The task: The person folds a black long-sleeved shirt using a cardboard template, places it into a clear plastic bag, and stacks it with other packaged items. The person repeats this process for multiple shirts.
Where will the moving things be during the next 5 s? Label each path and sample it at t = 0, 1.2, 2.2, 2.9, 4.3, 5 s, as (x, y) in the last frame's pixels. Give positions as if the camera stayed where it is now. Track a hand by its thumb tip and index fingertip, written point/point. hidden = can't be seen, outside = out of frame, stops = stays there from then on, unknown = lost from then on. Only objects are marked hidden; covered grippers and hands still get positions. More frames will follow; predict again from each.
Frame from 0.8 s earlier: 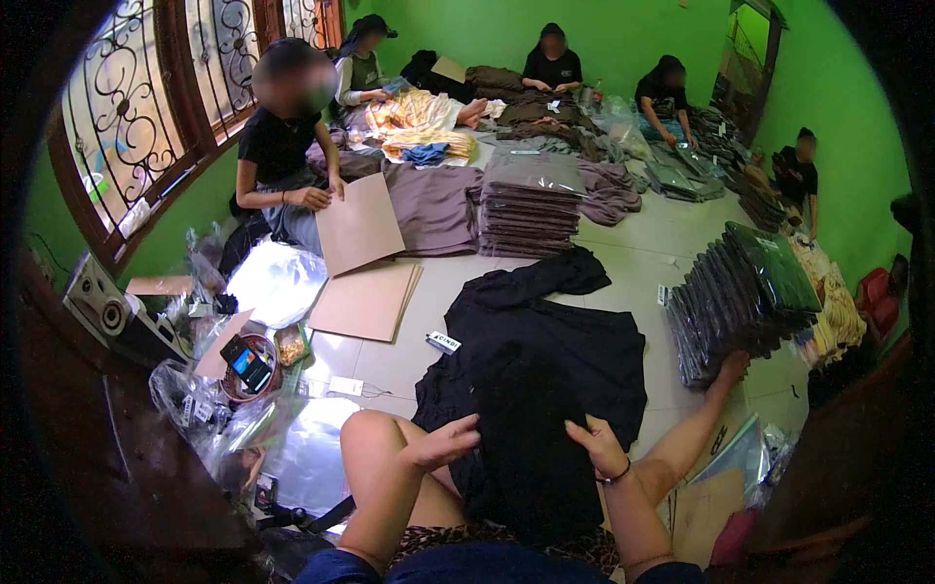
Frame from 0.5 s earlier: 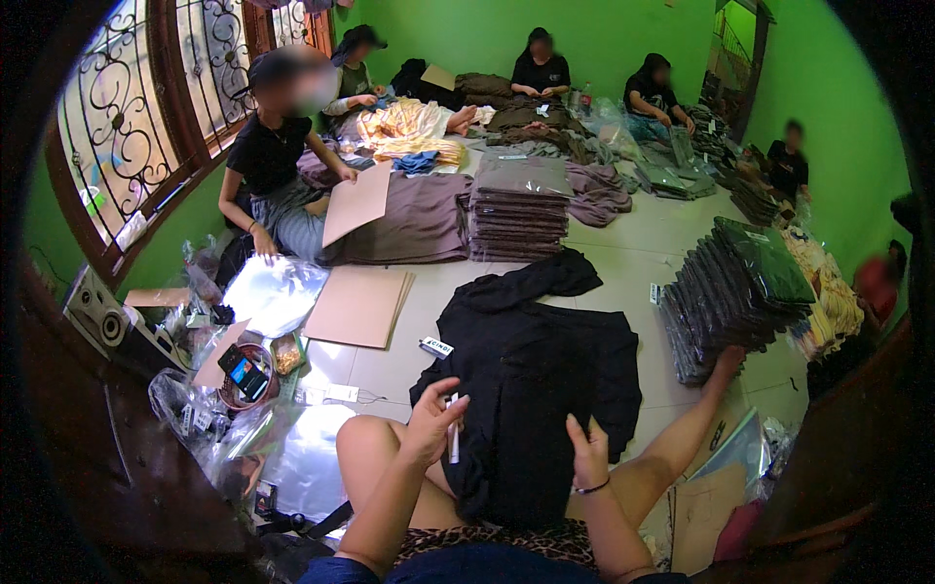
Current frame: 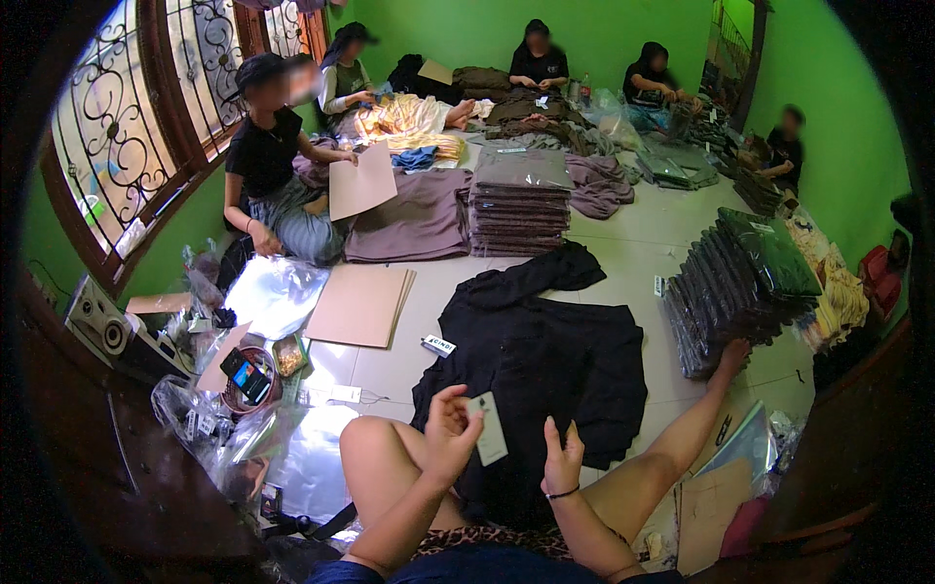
folded black shirt: (526, 431) (397, 405) (395, 464) (423, 477) (427, 408) (471, 401)
clear plastic bag: (317, 461) (317, 461) (314, 456) (348, 429) (444, 348) (498, 372)
left hand: (482, 412)/(462, 384) (371, 422)/(383, 410) (305, 469)/(309, 474) (377, 446)/(365, 432) (385, 436)/(389, 425) (464, 377)/(440, 362)
right hand: (551, 422)/(550, 416) (432, 436)/(443, 393) (417, 483)/(413, 468) (495, 493)/(469, 481) (451, 471)/(447, 442) (492, 440)/(486, 415)

